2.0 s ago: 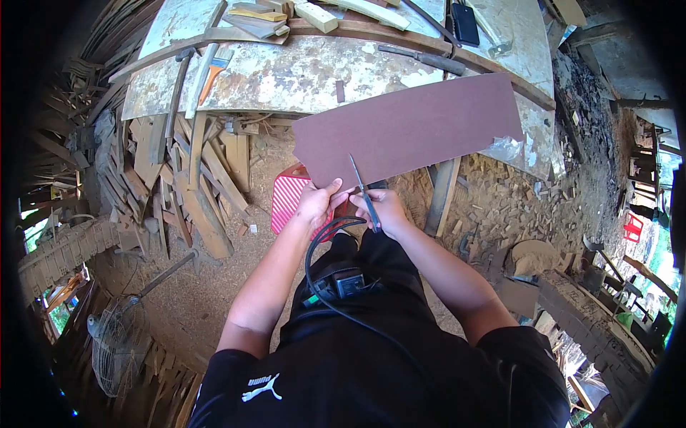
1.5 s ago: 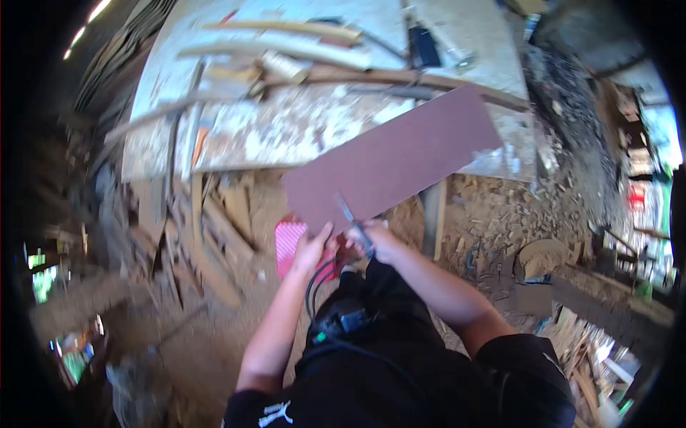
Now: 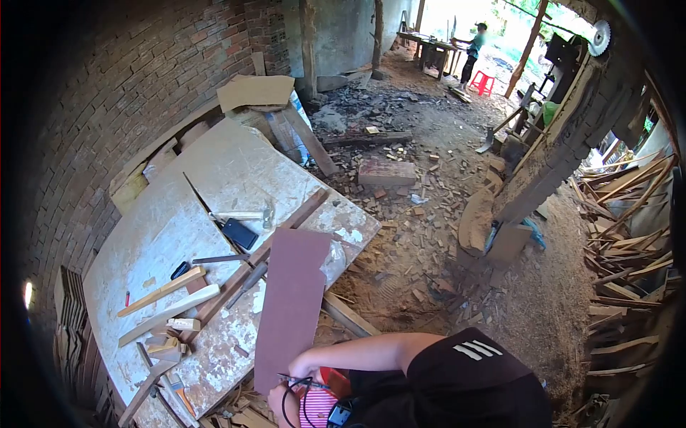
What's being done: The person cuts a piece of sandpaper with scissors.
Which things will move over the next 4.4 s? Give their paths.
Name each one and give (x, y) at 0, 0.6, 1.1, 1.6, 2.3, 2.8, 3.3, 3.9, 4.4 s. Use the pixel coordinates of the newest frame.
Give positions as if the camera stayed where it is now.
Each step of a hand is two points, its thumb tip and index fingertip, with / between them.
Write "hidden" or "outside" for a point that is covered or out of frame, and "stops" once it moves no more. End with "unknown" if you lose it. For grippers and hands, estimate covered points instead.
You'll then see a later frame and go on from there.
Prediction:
large maroon sandpaper sheet: (289, 305) (289, 306) (276, 325) (274, 338) (273, 338) (269, 340) (272, 339) (280, 327) (277, 321)
dark-handled scissors: (300, 381) (300, 381) (295, 377) (298, 377) (303, 375) (293, 374) (294, 373) (303, 371) (304, 364)
left hand: (289, 388)/(289, 387) (296, 387)/(291, 386) (288, 388)/(281, 381) (289, 386)/(282, 381) (290, 385)/(281, 379) (285, 386)/(279, 382) (289, 386)/(280, 378) (292, 391)/(282, 380) (265, 371)/(269, 375)
right hand: (286, 385)/(297, 387) (292, 389)/(298, 389) (298, 386)/(302, 386) (300, 384)/(304, 383) (306, 383)/(306, 379) (294, 382)/(298, 381) (294, 381)/(299, 380) (310, 377)/(305, 375) (307, 369)/(303, 370)

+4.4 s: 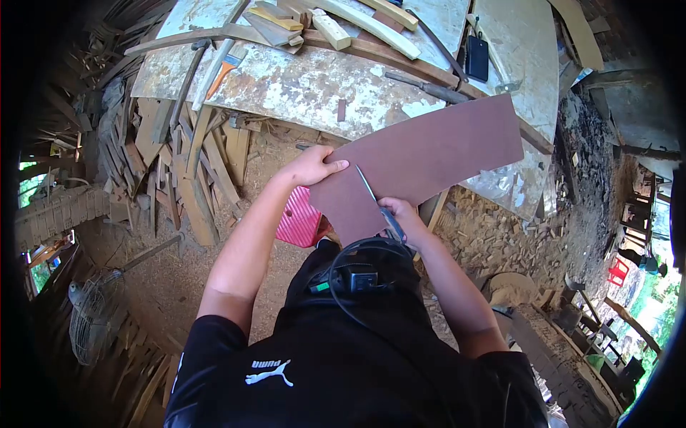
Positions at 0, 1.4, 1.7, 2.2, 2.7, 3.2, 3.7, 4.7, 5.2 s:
large maroon sandpaper sheet: (427, 155) (420, 147) (418, 143) (419, 143) (421, 143) (419, 142) (425, 141) (422, 149) (420, 146)
dark-handled scissors: (382, 209) (373, 194) (359, 193) (363, 207) (362, 202) (358, 202) (352, 188) (356, 180) (353, 173)
left hand: (348, 164)/(338, 167) (340, 167)/(329, 165) (337, 165)/(336, 163) (333, 169)/(330, 170) (338, 173)/(334, 171) (336, 170)/(334, 169) (343, 176)/(339, 173) stops
right hand: (378, 215)/(373, 209) (369, 207)/(368, 198) (368, 203)/(364, 198) (364, 211)/(365, 206) (359, 203)/(360, 202) (360, 203)/(361, 199) (354, 200)/(360, 196) (356, 197)/(361, 191) (361, 187)/(361, 184)

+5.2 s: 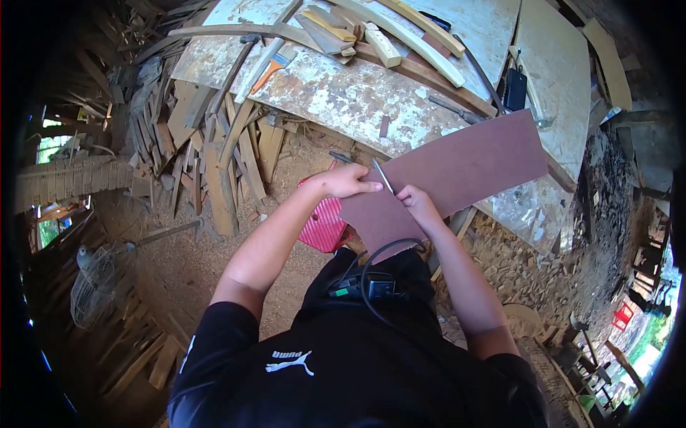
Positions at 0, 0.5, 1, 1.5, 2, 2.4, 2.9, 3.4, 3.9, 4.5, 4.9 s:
large maroon sandpaper sheet: (454, 171) (461, 169) (463, 162) (463, 159) (459, 155) (522, 152) (594, 80) (557, 67) stops
small maroon sandpaper piece: hidden hidden hidden (316, 195) (302, 223) (305, 225) (315, 231) (301, 233) (301, 199) (418, 153) (427, 143)
dark-handled scissors: (390, 189) (391, 178) (391, 174) (491, 212) (469, 212) (616, 215) (651, 111) (551, 161) (537, 168) stops
left hand: (382, 188)/(372, 188) (383, 179)/(374, 187) (385, 175)/(383, 185) (296, 184)/(308, 188) (284, 215)/(298, 217) (286, 214)/(296, 219) (295, 218)/(302, 223) (275, 232)/(284, 233) (275, 219)/(279, 214) (405, 147)/(400, 144) (355, 130)/(347, 127)
right hand: (396, 204)/(396, 201) (397, 191)/(396, 191) (387, 179)/(393, 176) (476, 208)/(486, 212) (461, 200)/(467, 202) (598, 197)/(607, 188) (647, 93)/(646, 92) (549, 167)/(553, 155) (548, 177)/(545, 168) (430, 158)/(433, 152) (456, 146)/(456, 139)

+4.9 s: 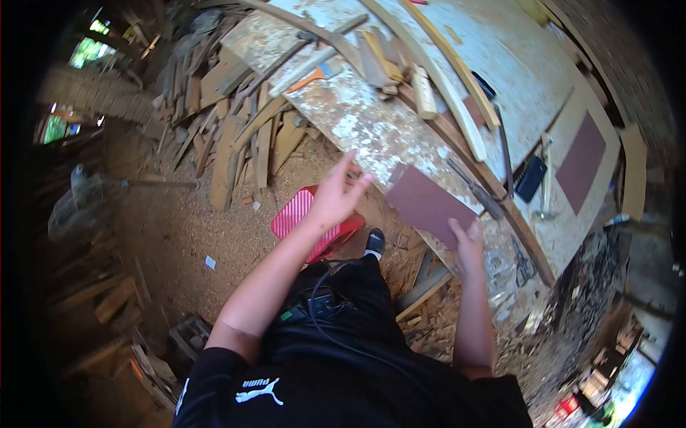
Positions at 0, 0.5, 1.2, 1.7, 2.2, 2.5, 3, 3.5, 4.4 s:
small maroon sandpaper piece: (429, 205) (411, 212) hidden hidden hidden hidden hidden hidden hidden
left hand: (366, 176)/(361, 168) (261, 274)/(265, 289) (208, 360)/(212, 362) (187, 365)/(192, 362) (141, 366)/(143, 368) (143, 371)/(150, 376) (133, 371)/(135, 373) (141, 373)/(144, 375) (180, 416)/(183, 410)
right hand: (454, 218)/(457, 210) (405, 251)/(410, 240) (186, 289)/(186, 282) (152, 263)/(152, 259) (131, 277)/(132, 275) (124, 337)/(124, 337) (128, 353)/(127, 350) (131, 355)/(131, 354) (136, 358)/(139, 357)

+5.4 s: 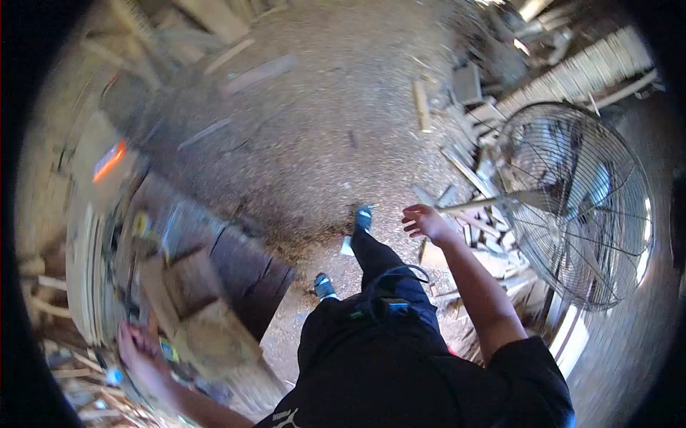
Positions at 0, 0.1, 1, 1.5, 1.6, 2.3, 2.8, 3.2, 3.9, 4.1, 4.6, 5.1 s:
left hand: (120, 324)/(131, 333) (118, 302)/(127, 300) (291, 5)/(281, 9) outside outside (474, 3)/(469, 4) (448, 1)/(444, 2) (425, 20)/(413, 19) (429, 64)/(430, 64) (430, 60)/(430, 61) (429, 48)/(427, 46) (516, 69)/(521, 71)
right hand: (407, 214)/(405, 215) (420, 207)/(418, 209) (433, 100)/(433, 106) (453, 94)/(451, 99) (451, 105)/(449, 109) (486, 103)/(483, 107) (466, 65)/(464, 69) (455, 68)/(454, 72) (433, 61)/(438, 82) (437, 64)/(440, 84) (440, 74)/(440, 90) (503, 109)/(501, 111)

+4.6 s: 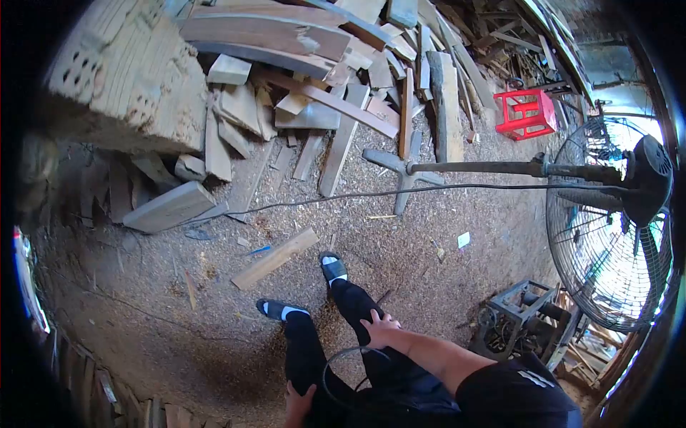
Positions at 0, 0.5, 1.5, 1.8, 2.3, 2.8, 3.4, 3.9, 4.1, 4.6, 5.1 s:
short reddish wood block: (383, 113) (383, 113) (383, 113) (383, 113) (379, 113) (380, 123) (381, 134) stops
narrow brown wood strip: (406, 113) (406, 113) (406, 113) (406, 113) (406, 113) (406, 113) (405, 139) (394, 141) (395, 124) stops
short gray wood block: (311, 116) (311, 116) (311, 116) (311, 116) (311, 116) (311, 116) (311, 116) (311, 116) (311, 116) (320, 124) (321, 127)
left hand: (316, 387)/(284, 380) (177, 260)/(162, 234) (149, 4)/outside (148, 32)/outside (169, 29)/outside (164, 32)/outside (160, 34)/outside (149, 28)/outside (137, 29)/outside (109, 37)/(111, 5) unknown
right hand: (365, 349)/(364, 318) (371, 212)/(367, 212) (396, 108)/(392, 111) (393, 96)/(390, 101) (377, 103)/(380, 93) (382, 110)/(380, 108) (403, 130)/(416, 128) (391, 137)/(403, 139) (384, 103)/(390, 101) (334, 129)/(334, 125) (333, 137)/(329, 128)

